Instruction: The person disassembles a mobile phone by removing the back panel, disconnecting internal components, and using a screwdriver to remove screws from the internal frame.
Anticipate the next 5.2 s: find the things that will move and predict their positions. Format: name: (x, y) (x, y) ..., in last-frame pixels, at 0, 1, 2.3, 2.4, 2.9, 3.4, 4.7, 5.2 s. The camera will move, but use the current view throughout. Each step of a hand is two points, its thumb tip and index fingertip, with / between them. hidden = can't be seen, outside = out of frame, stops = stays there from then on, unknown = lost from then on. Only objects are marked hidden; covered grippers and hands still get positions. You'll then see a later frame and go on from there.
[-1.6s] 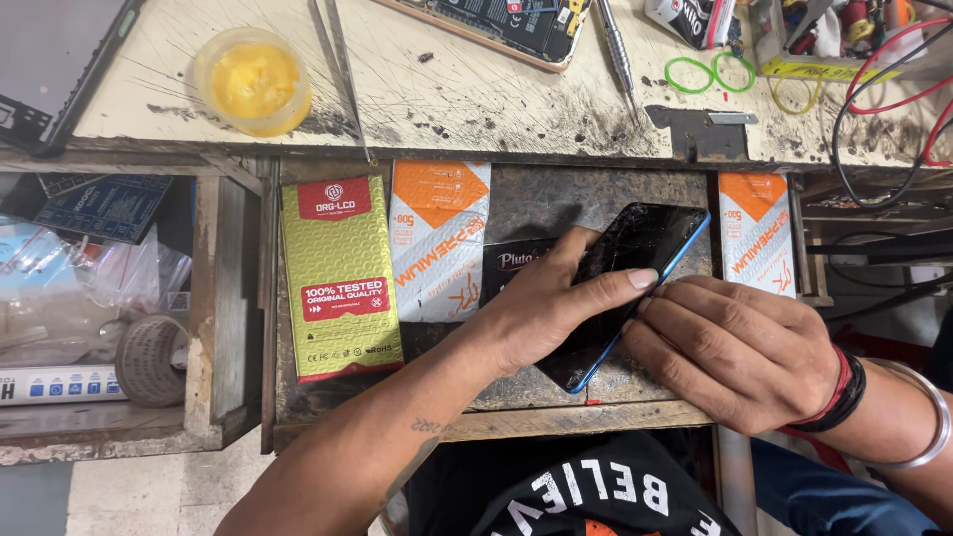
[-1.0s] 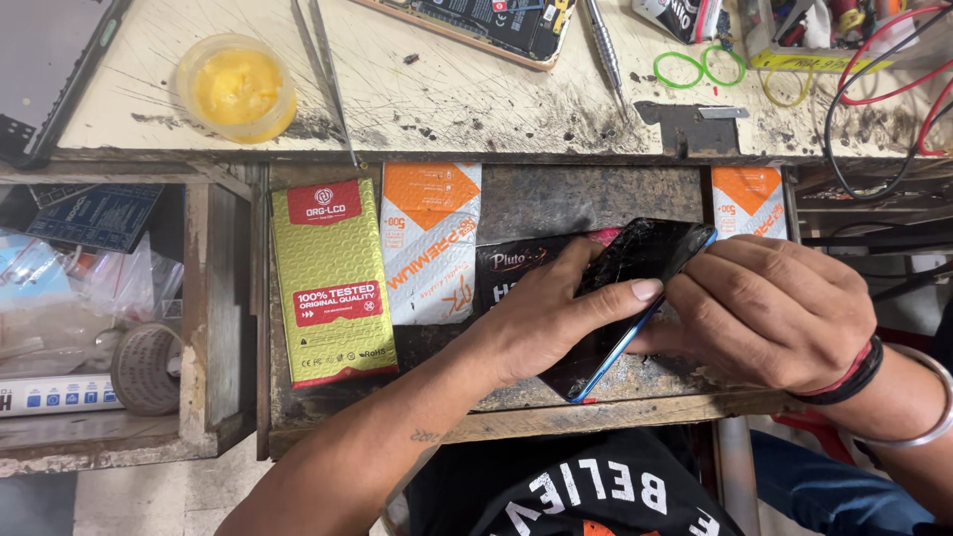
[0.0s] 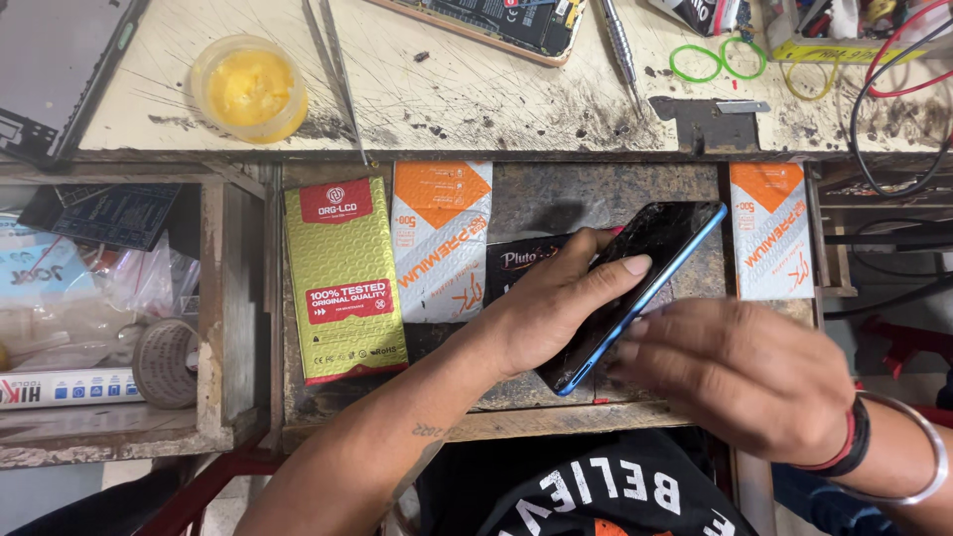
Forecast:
left hand: (635, 263)/(633, 264) (631, 264)/(621, 279) (631, 265)/(629, 255) (633, 266)/(632, 252) (634, 272)/(634, 245) (633, 284)/(625, 261) (627, 278)/(618, 270) (626, 280)/(621, 260)
right hand: (639, 377)/(632, 345) (598, 403)/(581, 375) (618, 384)/(605, 365) (620, 378)/(607, 363) (629, 360)/(620, 349) (656, 324)/(653, 310) (634, 332)/(635, 315) (626, 366)/(611, 341)

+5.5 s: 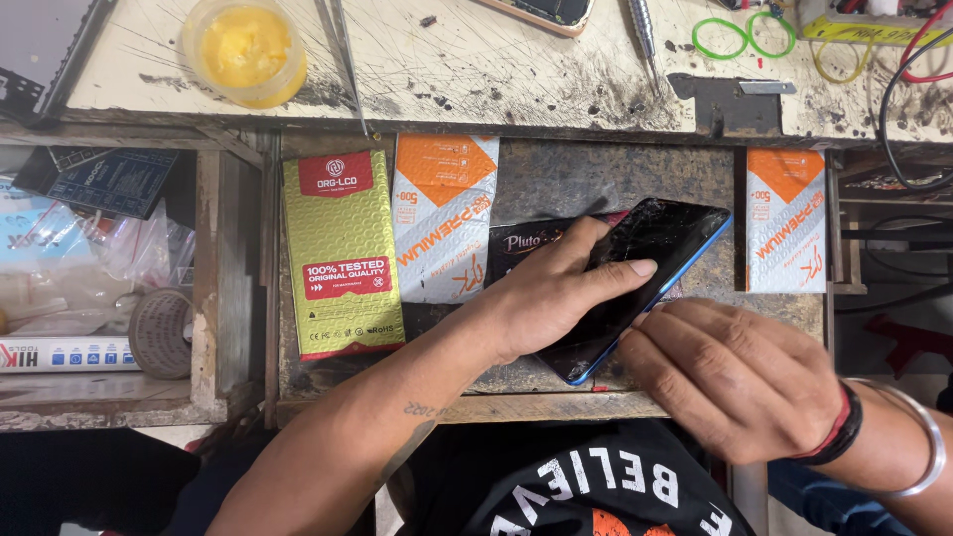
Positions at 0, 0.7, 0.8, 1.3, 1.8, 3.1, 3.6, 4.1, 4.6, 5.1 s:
black phone body with cracked screen and 6000 battery: (634, 289) (640, 294) (638, 297) (638, 284) (621, 281) (648, 268) (663, 247) (676, 248) (689, 250) (633, 245)
blue phone back cover: (654, 299) (633, 330) (649, 307) (653, 294) (639, 288) (661, 278) (673, 259) (687, 259) (691, 278) (627, 274)
left hand: (647, 267)/(633, 235) (689, 300)/(638, 266) (689, 312)/(640, 263) (671, 315)/(647, 264) (664, 305)/(648, 260) (651, 299)/(657, 238) (641, 266)/(657, 235) (650, 275)/(667, 239) (655, 317)/(696, 203) (597, 279)/(669, 213)
right hand: (644, 339)/(634, 322) (691, 271)/(711, 252) (684, 275)/(714, 247) (700, 250)/(787, 208) (689, 242)/(756, 217) unknown

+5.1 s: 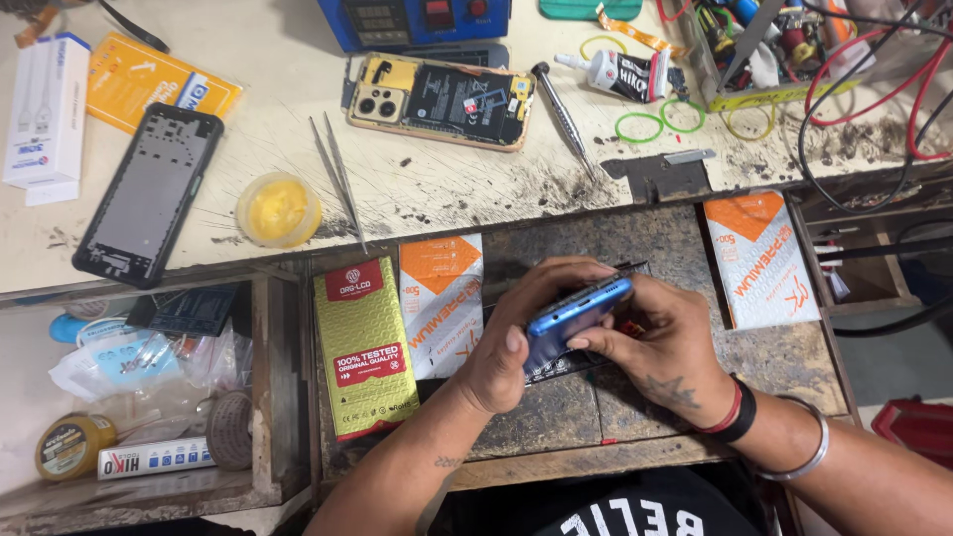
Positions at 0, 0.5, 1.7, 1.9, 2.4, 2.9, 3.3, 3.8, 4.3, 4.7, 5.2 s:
black phone body with cracked screen and 6000 battery: (575, 301) (545, 303) (490, 294) (487, 293) (488, 296) (490, 288) (492, 296) (485, 302) (490, 317) (472, 290) (486, 289)
blue phone back cover: (575, 325) (549, 310) (492, 291) (489, 290) (489, 293) (492, 285) (495, 294) (487, 300) (493, 316) (476, 287) (537, 267)
left hand: (509, 332)/(595, 271) (486, 305)/(576, 277) (396, 312)/(518, 248) (397, 317)/(513, 249) (396, 322)/(504, 252) (401, 334)/(509, 242) (410, 358)/(505, 249) (422, 380)/(473, 243) (421, 401)/(487, 253) (403, 342)/(476, 235) (424, 275)/(490, 222)
right hand: (577, 342)/(595, 316) (561, 340)/(588, 325) (568, 325)/(578, 322) (570, 321)/(575, 316) (562, 330)/(578, 315) (559, 328)/(562, 321) (555, 336)/(555, 326) (552, 334)/(548, 327) (561, 338)/(556, 334) (559, 338)/(569, 295) (579, 325)/(567, 270)

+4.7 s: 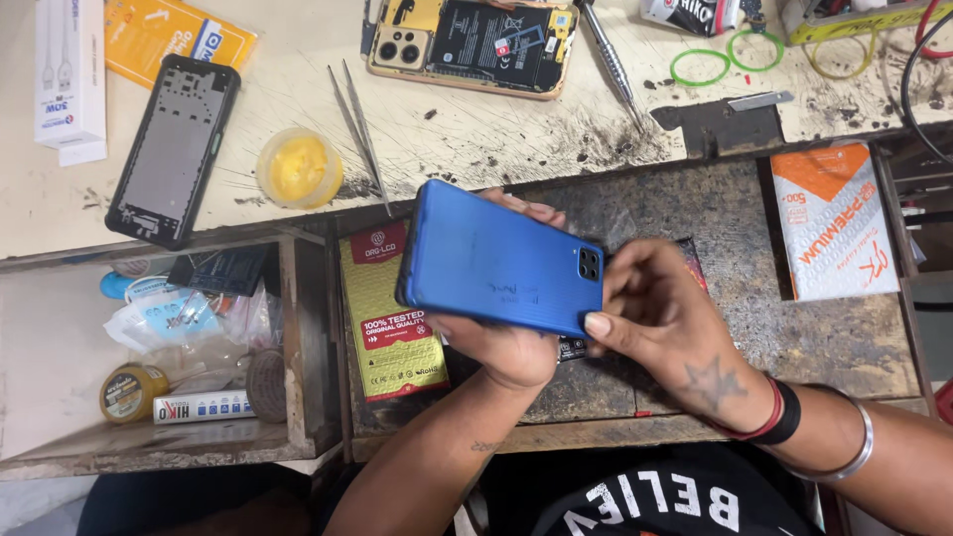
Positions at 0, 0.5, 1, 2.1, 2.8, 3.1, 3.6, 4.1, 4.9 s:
black phone body with cracked screen and 6000 battery: (497, 265) (512, 263) (517, 256) (538, 259) stops
blue phone back cover: (502, 262) (570, 240) (588, 202) (602, 198) (603, 217) (593, 223) (606, 219) (602, 227) (607, 228)
left hand: (422, 322)/(504, 205) (446, 248)/(520, 189) (453, 244)/(509, 189) (473, 239)/(540, 193) (499, 251)/(564, 215) (493, 250)/(557, 211) (494, 251)/(553, 213) (505, 257)/(570, 220) (499, 253)/(563, 215)
right hand: (591, 319)/(604, 271) (615, 306)/(604, 244) (642, 271)/(626, 245) (619, 274)/(620, 248) (602, 281)/(609, 252) (597, 285)/(595, 253) (600, 281)/(602, 249) (599, 283)/(606, 260) (599, 289)/(605, 260)

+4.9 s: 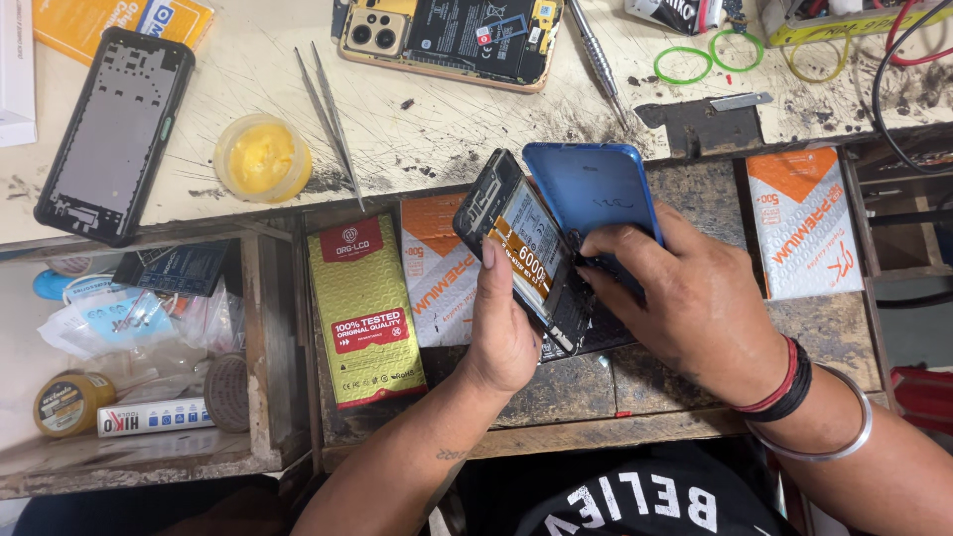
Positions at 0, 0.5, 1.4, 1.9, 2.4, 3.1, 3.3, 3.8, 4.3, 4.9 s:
black phone body with cracked screen and 6000 battery: (523, 250) (524, 250) (520, 241) (517, 240) (507, 245) (503, 250) (518, 261) (555, 281) (579, 323) (594, 290)
blue phone back cover: (597, 217) (590, 218) (582, 214) (581, 211) (594, 212) (708, 9) outside outside outside outside
left hand: (485, 244)/(549, 203) (490, 242)/(555, 203) (489, 236)/(550, 197) (482, 237)/(546, 196) (464, 225)/(531, 179) (427, 208)/(514, 164) (457, 206)/(540, 182) (499, 207)/(598, 212) (546, 218)/(625, 247) (613, 290)/(580, 225)
right hand: (588, 281)/(594, 250) (591, 276)/(600, 246) (577, 273)/(587, 253) (577, 275)/(581, 254) (596, 262)/(592, 244) (727, 38)/outside outside (721, 42)/outside (641, 273)/(624, 260) (657, 265)/(675, 220)

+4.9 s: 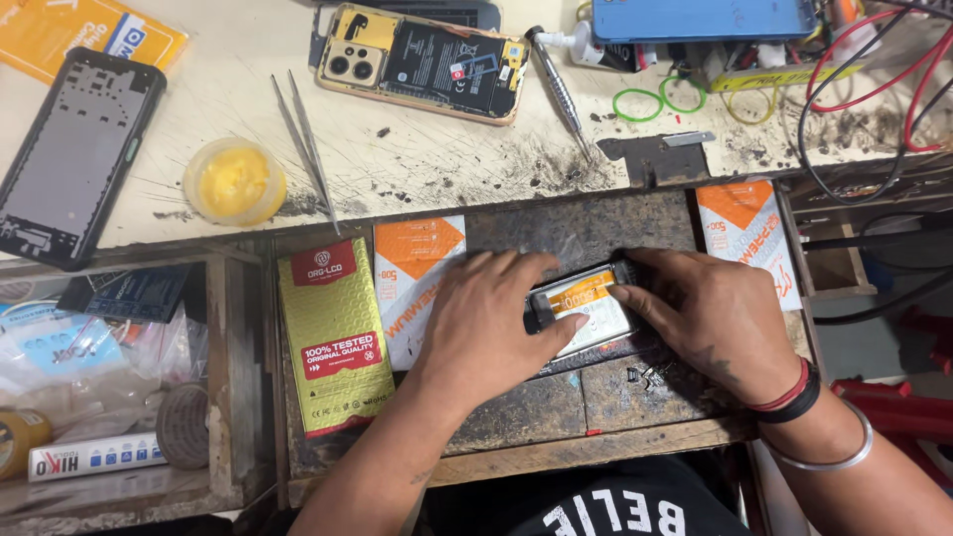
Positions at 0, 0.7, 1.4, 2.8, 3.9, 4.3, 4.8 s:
silver precision screwdriver: (560, 91) (554, 82) (676, 166) (777, 220) hidden hidden (761, 198)
left hand: (580, 318)/(549, 257) (570, 305)/(549, 275) (566, 285)/(545, 247) (550, 263)/(541, 252) unknown
right hand: (620, 295)/(635, 253) (545, 123)/(573, 104) (671, 170)/(686, 156) (740, 250)/(721, 234) (748, 219)/(731, 228) (748, 214)/(726, 236) (729, 208)/(711, 206)

